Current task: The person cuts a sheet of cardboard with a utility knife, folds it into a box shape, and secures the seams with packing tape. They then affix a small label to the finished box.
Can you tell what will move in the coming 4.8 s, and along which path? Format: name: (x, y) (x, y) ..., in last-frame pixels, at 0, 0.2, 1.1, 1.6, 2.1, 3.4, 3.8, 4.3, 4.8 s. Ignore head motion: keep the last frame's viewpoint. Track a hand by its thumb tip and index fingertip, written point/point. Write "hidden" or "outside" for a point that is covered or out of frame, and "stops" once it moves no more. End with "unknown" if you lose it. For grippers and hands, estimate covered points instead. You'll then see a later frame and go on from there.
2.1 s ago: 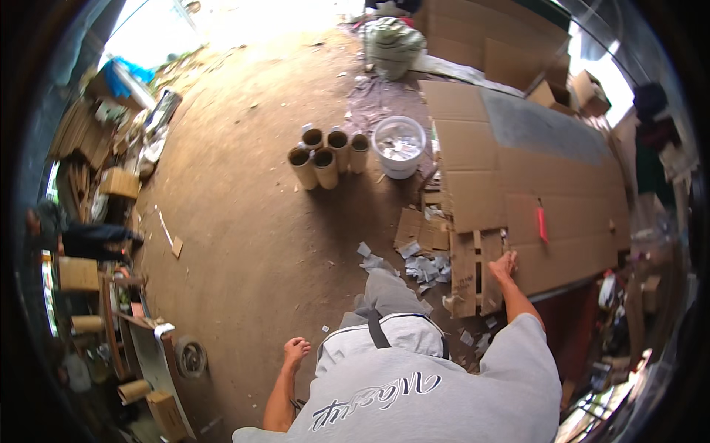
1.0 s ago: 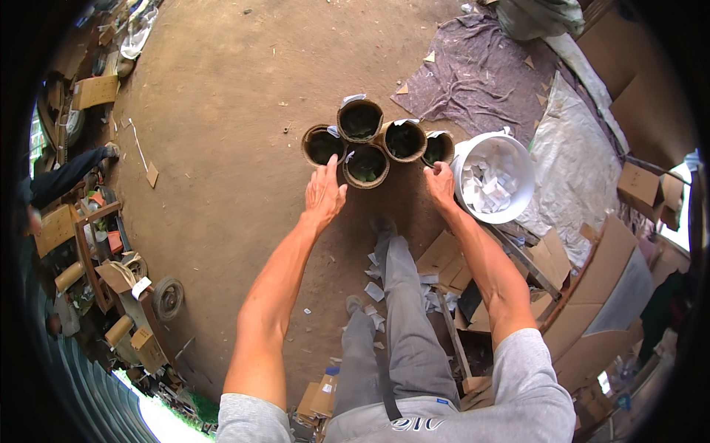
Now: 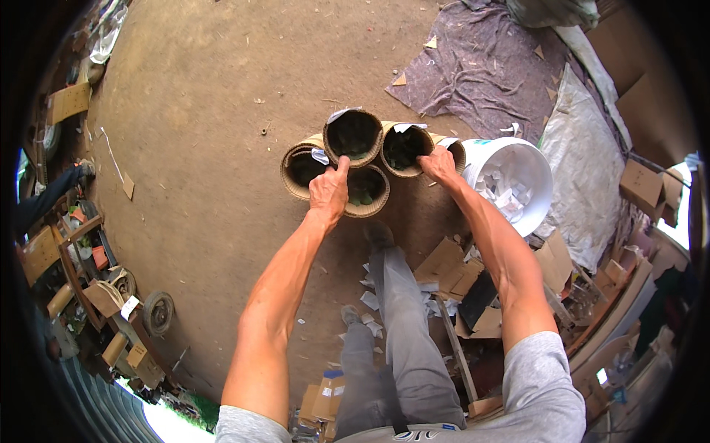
bunch of three cardboard tubes: (338, 163) (334, 173) (316, 318) (334, 337) (352, 321) (368, 361) stops
cardboard tube with taped end: (405, 147) (403, 152) (403, 285) (399, 294) (399, 285) outside outside outside (520, 430)
cardboard tube: (449, 155) (449, 167) (428, 309) (400, 322) (397, 307) hidden (401, 350) stops
small white paper label: (405, 127) (406, 138) (419, 274) (424, 289) (424, 285) outside outside outside (530, 430)
left hand: (337, 181)/(343, 162) (329, 193)/(336, 181) (314, 327)/(315, 323) (332, 342)/(333, 338) (354, 333)/(356, 328) (347, 429)/(383, 405) outside outside outside/(506, 429)
right hand: (423, 158)/(427, 155) (429, 167)/(432, 168) (427, 297)/(428, 298) (409, 307)/(409, 310) (404, 297)/(403, 300) outside outside outside/(517, 439) (531, 425)/(532, 420)

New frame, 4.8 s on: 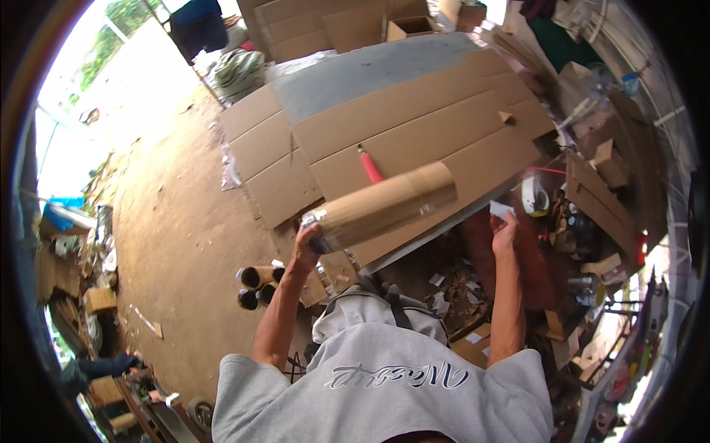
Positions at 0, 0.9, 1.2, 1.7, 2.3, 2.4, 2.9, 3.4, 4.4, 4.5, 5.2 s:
cardboard tube with taped end: (380, 206) (376, 149) (376, 152) (370, 148) (375, 138) (374, 135) (367, 152) (361, 156) (393, 131) stops
small white paper label: (501, 210) (544, 241) (547, 225) hidden hidden hidden hidden hidden hidden hidden hidden
red utility knife: (369, 166) (369, 166) (369, 166) (369, 166) (425, 186) (452, 179) (437, 136) (438, 138) (429, 134) (423, 134) (422, 133)
left hand: (314, 227)/(322, 215) (308, 170)/(316, 173) (303, 169)/(309, 174) (296, 170)/(302, 179) (310, 168)/(314, 183) (314, 170)/(321, 182) (348, 186)/(321, 190) (343, 182)/(322, 189) (359, 202)/(338, 161) stops
right hand: (507, 210)/(504, 208) (541, 254)/(541, 255) (544, 240)/(546, 238) (394, 195)/(396, 191) (425, 212)/(431, 215) (445, 201)/(450, 205) (431, 142)/(432, 150) (432, 144)/(435, 157) (419, 152)/(425, 154) stops

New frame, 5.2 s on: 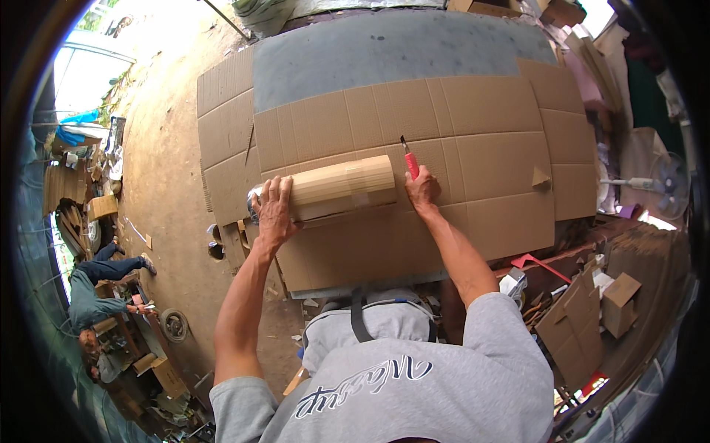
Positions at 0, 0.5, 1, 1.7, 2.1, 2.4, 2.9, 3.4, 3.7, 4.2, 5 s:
cardboard tube with taped end: (326, 189) (315, 183) (192, 149) (185, 195) (189, 190) stops
red utility knife: (412, 163) (403, 117) (394, 77) (400, 101) (399, 106) (404, 107) (407, 107) (418, 156) (419, 173) (419, 175) (422, 203)
left hand: (301, 227)/(288, 179) (308, 221)/(316, 177) (233, 185)/(194, 180) (243, 196)/(223, 195) (271, 208)/(243, 206) (366, 213)/(353, 187) (373, 212)/(359, 188) stops
right hand: (405, 173)/(416, 174) (400, 128)/(411, 129) (390, 85)/(404, 88) (398, 99)/(401, 91) (402, 102)/(401, 88) (400, 94)/(399, 88) (400, 95)/(400, 93) (414, 144)/(412, 139) (415, 160)/(415, 156) (417, 161)/(413, 154) (421, 188)/(420, 182)

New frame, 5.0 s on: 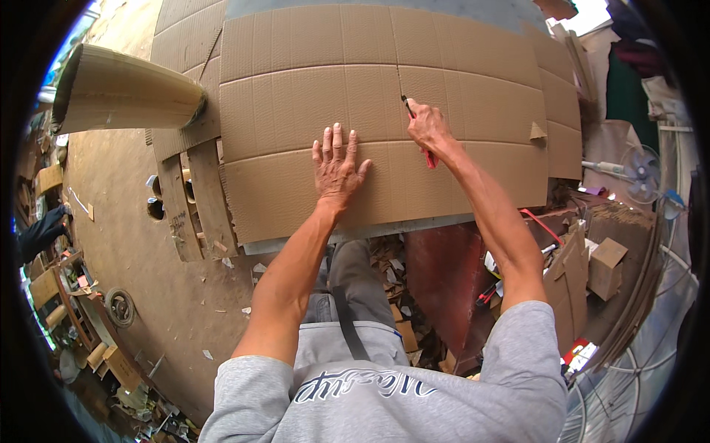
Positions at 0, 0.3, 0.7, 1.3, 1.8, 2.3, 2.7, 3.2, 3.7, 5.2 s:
red utility knife: (419, 132) (423, 150) (425, 176) (425, 183) (430, 256) (441, 202) (446, 107) (425, 32) stops
large creased cardboard sheet: (386, 110) (387, 110) (388, 109) (390, 110) (392, 112) (396, 106) (393, 115) (412, 113) (407, 115) (421, 105)
right hand: (414, 118)/(412, 113) (423, 135)/(415, 128) (424, 162)/(417, 149) (422, 170)/(418, 156) (422, 242)/(418, 227) (432, 214)/(439, 213) (437, 113)/(444, 111) (423, 33)/(427, 34) (410, 24)/(419, 19) (409, 25)/(418, 20)

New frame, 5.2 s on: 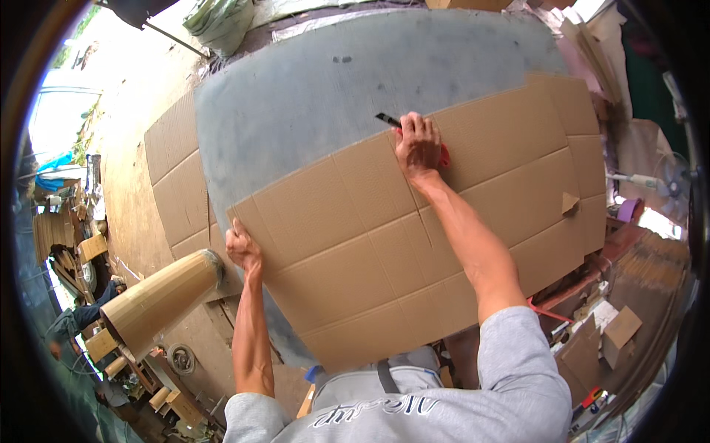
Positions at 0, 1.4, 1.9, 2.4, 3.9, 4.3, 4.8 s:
red utility knife: (413, 137) (414, 147) (409, 160) (436, 212) (457, 309) (457, 311) (460, 323)
large creased cardboard sheet: (422, 227) (419, 233) (419, 235) (418, 239) (422, 241) stops
left hand: (235, 218)/(243, 238) (339, 185)/(318, 158) (342, 191)/(321, 157) (342, 187)/(316, 155) (343, 183)/(313, 148) stops
right hand: (396, 129)/(405, 121) (410, 154)/(419, 144) (411, 166)/(408, 151) (427, 204)/(428, 197) (456, 314)/(456, 294) (460, 317)/(457, 297) (461, 328)/(460, 308)

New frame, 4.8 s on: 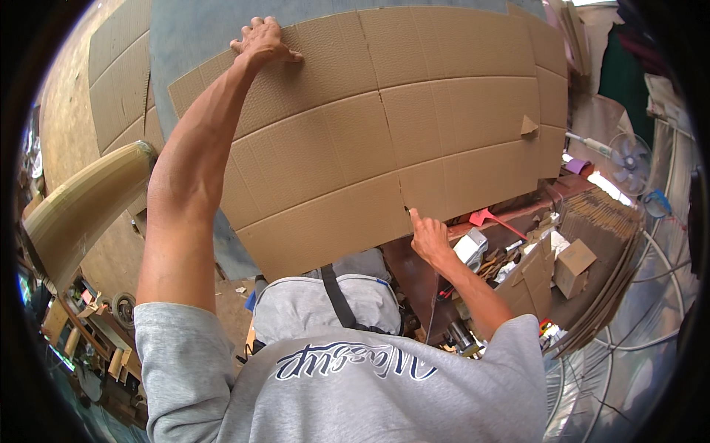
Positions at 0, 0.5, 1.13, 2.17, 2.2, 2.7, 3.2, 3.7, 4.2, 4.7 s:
red utility knife: (415, 224) (413, 164) (405, 76) (409, 77) (408, 77) (407, 77) (407, 78) (405, 77) (433, 163) (414, 173)
large creased cardboard sheet: (380, 131) (381, 129) (379, 124) (378, 124) (377, 126) (380, 127) (381, 128) (455, 109) (455, 106) (463, 97)
left hand: (298, 58)/(272, 27) (298, 58)/(271, 26) (287, 63)/(268, 33) (280, 25)/(265, 40) (278, 26)/(264, 42) (274, 29)/(261, 46) (273, 35)/(260, 52) (269, 32)/(256, 44) (249, 194)/(222, 176) (251, 208)/(213, 184)
right hand: (417, 230)/(415, 208) (421, 282)/(421, 272) (381, 62)/(392, 45) (378, 60)/(391, 44) (378, 61)/(390, 45) (378, 61)/(390, 44) (375, 64)/(386, 46) (376, 60)/(386, 43) (399, 151)/(422, 127) (386, 149)/(423, 129)

